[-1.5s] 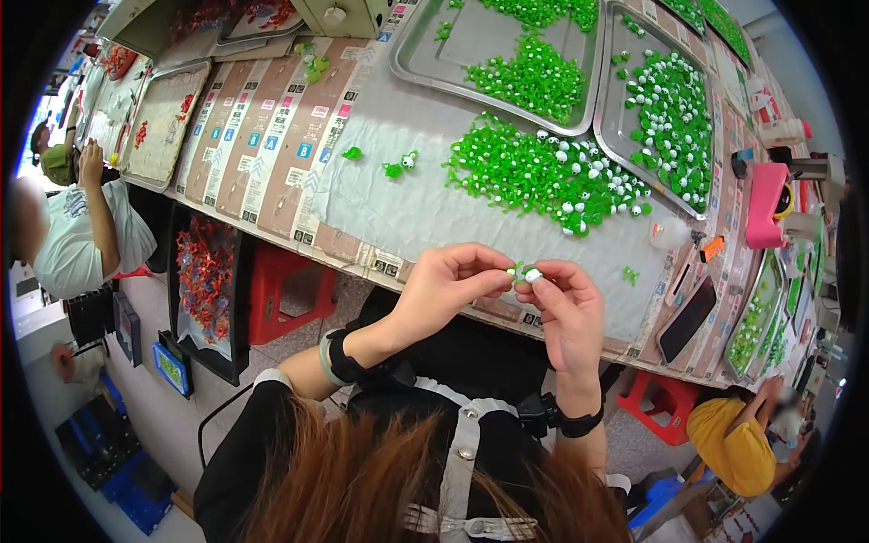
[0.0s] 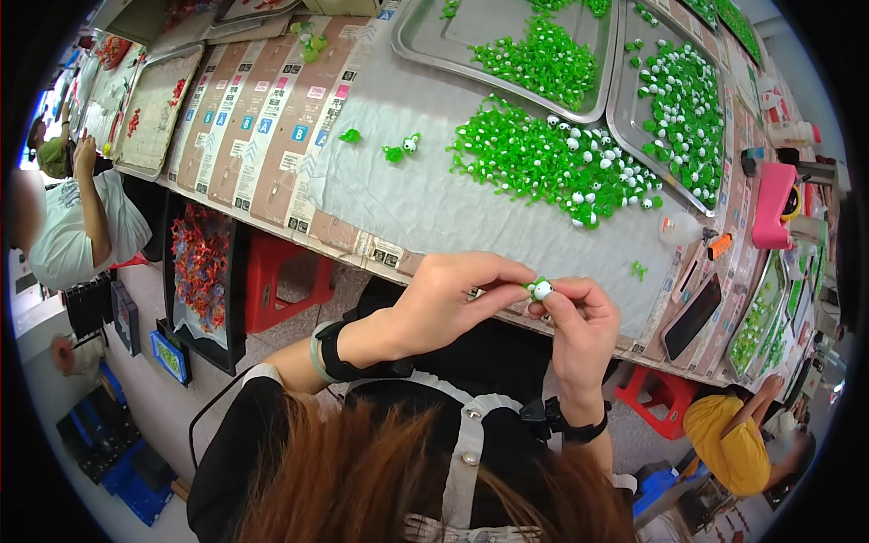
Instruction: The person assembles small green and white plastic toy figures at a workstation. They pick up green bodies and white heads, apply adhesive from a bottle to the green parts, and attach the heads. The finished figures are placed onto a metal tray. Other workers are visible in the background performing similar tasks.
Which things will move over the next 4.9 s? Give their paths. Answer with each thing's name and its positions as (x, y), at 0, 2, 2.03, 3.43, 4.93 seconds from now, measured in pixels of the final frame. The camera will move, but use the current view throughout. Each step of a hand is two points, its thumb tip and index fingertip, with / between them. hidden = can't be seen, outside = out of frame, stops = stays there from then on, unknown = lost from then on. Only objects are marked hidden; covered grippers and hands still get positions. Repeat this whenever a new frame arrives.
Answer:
white and green toy head: (542, 289) (553, 284) (553, 284) (545, 277) (543, 263)
left hand: (516, 293)/(529, 274) (534, 286)/(538, 276) (533, 285)/(537, 275) (529, 279)/(539, 269) (527, 272)/(533, 257)
right hand: (551, 297)/(549, 287) (551, 295)/(563, 286) (550, 295)/(562, 286) (560, 275)/(554, 273) (559, 264)/(551, 262)

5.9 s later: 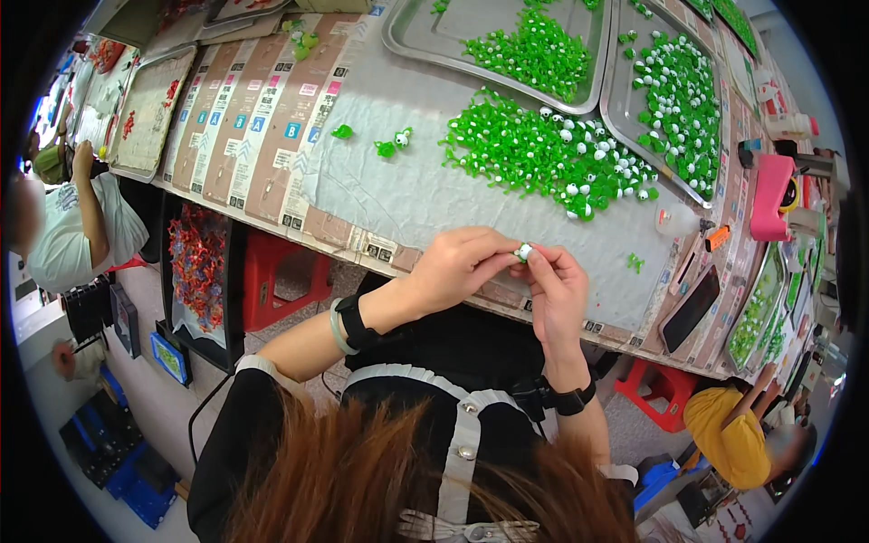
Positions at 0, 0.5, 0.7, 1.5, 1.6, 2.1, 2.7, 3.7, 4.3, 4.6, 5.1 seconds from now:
right hand: (535, 253)/(529, 247) (536, 249)/(528, 245) (535, 250)/(528, 245) (536, 251)/(529, 242) (536, 253)/(530, 244) (534, 260)/(528, 250) (534, 260)/(528, 249) (542, 253)/(542, 248) (550, 250)/(548, 248) (545, 251)/(544, 249) (538, 255)/(535, 250)

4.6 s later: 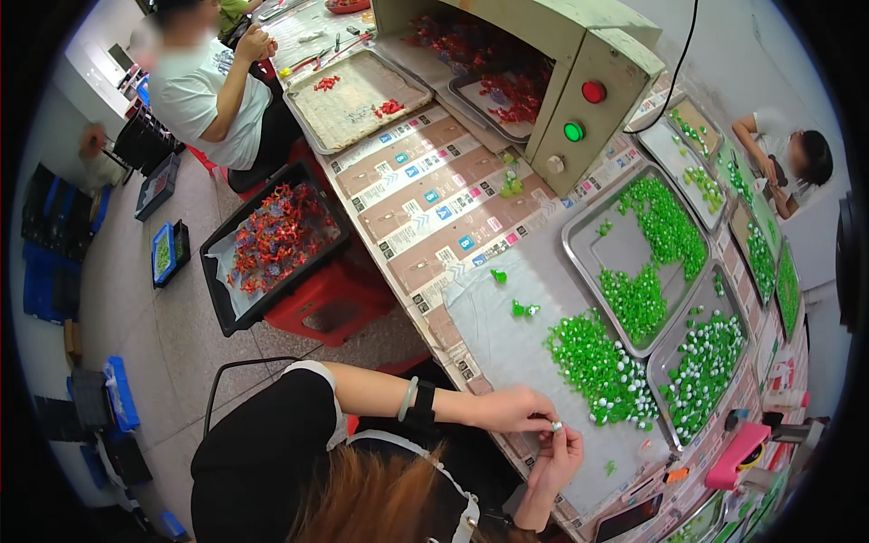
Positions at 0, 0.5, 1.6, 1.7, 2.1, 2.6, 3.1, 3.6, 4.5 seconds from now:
small green toy body: (553, 426) (551, 424) (555, 432) (557, 433) (558, 442) (567, 447) (567, 446) (571, 448) hidden
white and green toy head: (557, 426) (555, 426) (560, 435) (563, 436) (567, 441) (570, 444) (573, 447) (576, 450) (563, 427)
left hand: (547, 427)/(555, 422) (543, 426)/(552, 421) (545, 434)/(563, 422) (547, 439)/(565, 425) (547, 448)/(567, 432) (556, 455)/(577, 437) (559, 456)/(576, 441) (561, 451)/(564, 443) (552, 428)/(567, 417)
right hand: (562, 430)/(562, 428) (558, 430)/(558, 426) (555, 444)/(566, 432) (558, 446)/(570, 433) (567, 450)/(577, 435) (571, 454)/(579, 434) (572, 451)/(576, 437) (573, 457)/(582, 446) (565, 437)/(570, 430)

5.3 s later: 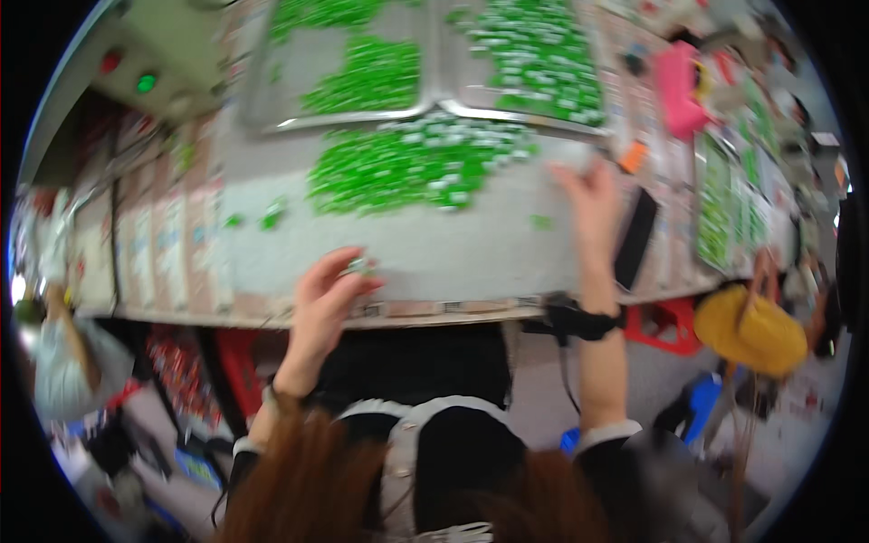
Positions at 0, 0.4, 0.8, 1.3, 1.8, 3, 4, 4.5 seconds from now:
small green toy body: hidden (359, 267) (368, 270) (371, 270) (370, 270) (370, 289) (363, 305) (366, 299)
translucent glue bottle with needle tip: (576, 162) (471, 269) (473, 260) (467, 262) (459, 262) (483, 257) (485, 264) (472, 263)
left hand: (355, 278)/(355, 250) (370, 281)/(367, 254) (378, 280)/(376, 251) (378, 279)/(381, 255) (378, 279)/(381, 256) (382, 300)/(387, 269) (379, 309)/(380, 285) (386, 301)/(385, 279)
right hand: (559, 169)/(569, 166) (490, 278)/(478, 249) (482, 265)/(485, 243) (473, 259)/(481, 242) (464, 262)/(474, 247) (511, 255)/(495, 243) (497, 269)/(482, 238) (483, 279)/(467, 243)

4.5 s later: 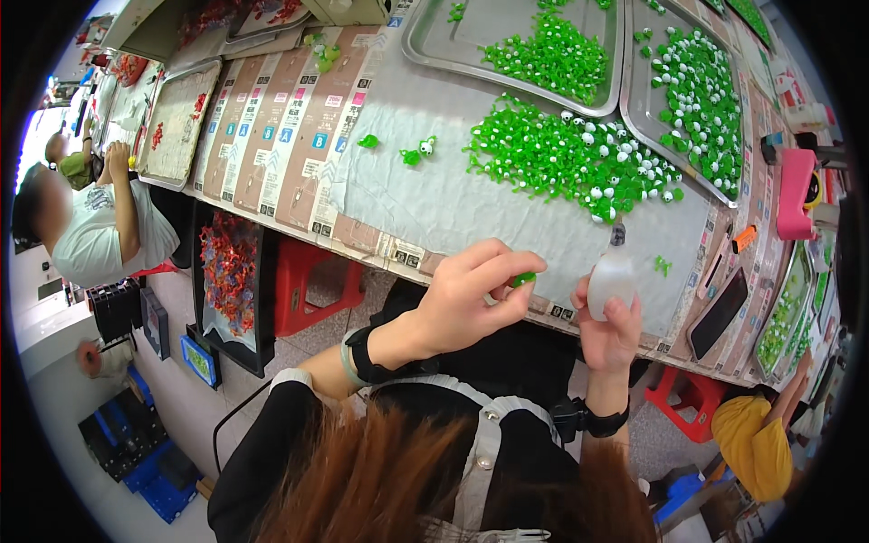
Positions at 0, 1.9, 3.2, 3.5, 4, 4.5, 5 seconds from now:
small green toy body: (523, 278) (533, 282) (396, 152) stops
white and green toy head: hidden (539, 270) (400, 151) stops
translucent glue bottle with needle tip: (612, 281) (606, 285) (635, 290) (637, 292) (628, 286) (608, 281) (602, 289)
left hand: (523, 285)/(537, 265) (526, 270)/(554, 258) (485, 247)/(505, 224) (594, 493)/(634, 496) (476, 165)/(487, 148) (481, 188)/(483, 188) (505, 246)/(527, 241)
right hand: (615, 299)/(607, 259) (581, 293)/(600, 256) (620, 289)/(636, 262) (618, 290)/(635, 262) (606, 284)/(624, 259) (582, 286)/(600, 255) (586, 306)/(609, 270)

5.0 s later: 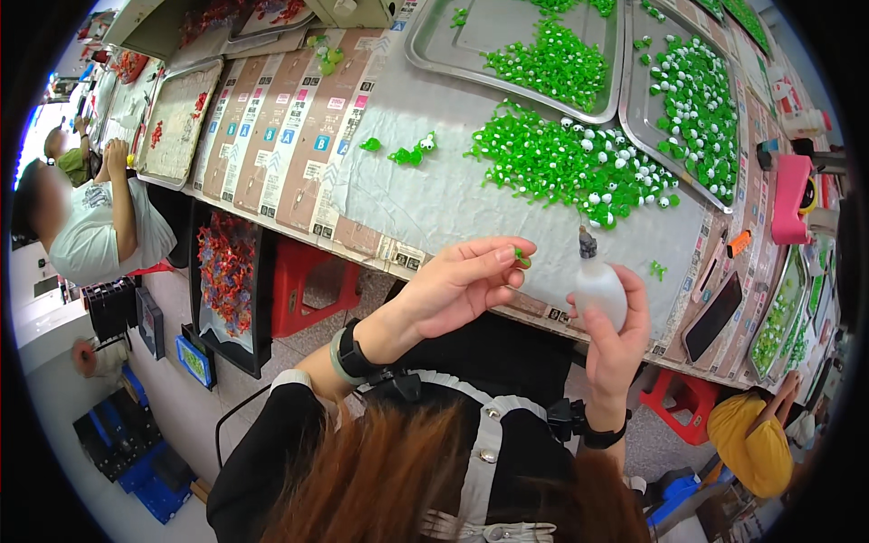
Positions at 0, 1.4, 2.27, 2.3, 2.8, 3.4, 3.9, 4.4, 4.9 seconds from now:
translucent glue bottle with needle tip: (600, 293) (621, 331) (647, 317) (663, 305) (690, 239) stops
small green toy body: (519, 254) (527, 262) (525, 260) (521, 258) (513, 248) (534, 255) (548, 278) (547, 283) (552, 294)
white and green toy head: hidden hidden hidden hidden hidden (594, 259) (565, 282) (559, 283) (561, 294)
left hand: (506, 250)/(527, 246) (507, 257)/(517, 250) (507, 256)/(518, 248) (504, 253)/(516, 246) (500, 244)/(511, 243) (517, 255)/(528, 249) (529, 277)/(539, 267) (531, 288)/(537, 276) (531, 301)/(540, 286)
right hand: (584, 310)/(607, 274) (604, 350)/(645, 323) (643, 329)/(666, 311) (659, 314)/(678, 300) (679, 252)/(702, 245) (595, 269)/(593, 241) (571, 291)/(571, 269) (566, 294)/(570, 278) (567, 305)/(574, 293)

